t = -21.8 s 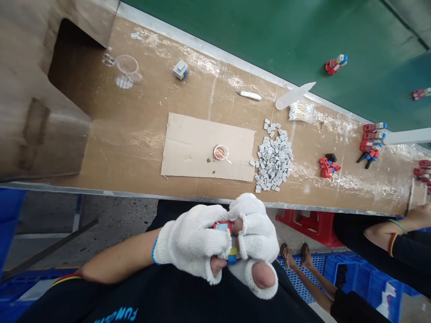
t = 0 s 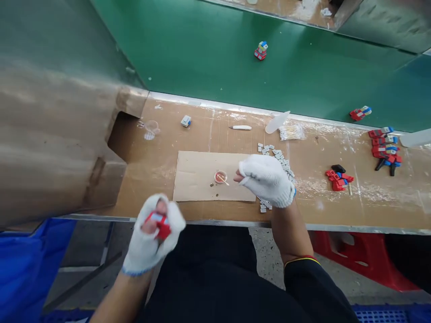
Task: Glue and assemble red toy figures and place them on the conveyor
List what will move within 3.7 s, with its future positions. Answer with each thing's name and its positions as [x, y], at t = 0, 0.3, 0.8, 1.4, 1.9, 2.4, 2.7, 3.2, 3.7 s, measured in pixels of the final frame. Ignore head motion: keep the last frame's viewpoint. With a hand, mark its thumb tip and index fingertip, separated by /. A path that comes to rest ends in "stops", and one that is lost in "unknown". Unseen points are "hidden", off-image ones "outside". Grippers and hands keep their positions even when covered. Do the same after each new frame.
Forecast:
cotton swab: [224, 180] [224, 180] [222, 178] [223, 180] [222, 175] [220, 174] [220, 172] [222, 174] [220, 176]
right hand: [234, 174]/[238, 182] [225, 182]/[229, 185] [230, 183]/[233, 188] [230, 183]/[231, 189] [224, 173]/[226, 184] [225, 174]/[229, 184] [223, 172]/[223, 181] [220, 169]/[230, 180] [219, 174]/[231, 182]

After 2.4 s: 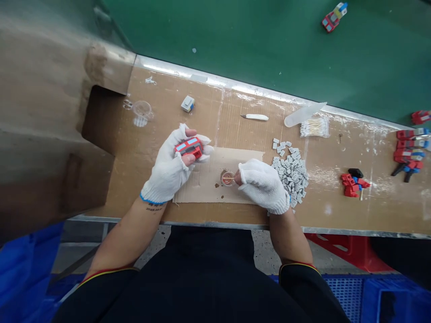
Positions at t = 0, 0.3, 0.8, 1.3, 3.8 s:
red toy figure body: [190, 148] [189, 148] [192, 148] [194, 149] [215, 176]
left hand: [197, 152]/[191, 134] [196, 149]/[189, 132] [204, 155]/[192, 133] [206, 154]/[193, 138] [223, 185]/[219, 174]
right hand: [235, 179]/[240, 191] [234, 178]/[233, 188] [229, 173]/[239, 184] [228, 177]/[240, 186] [231, 189]/[237, 193]

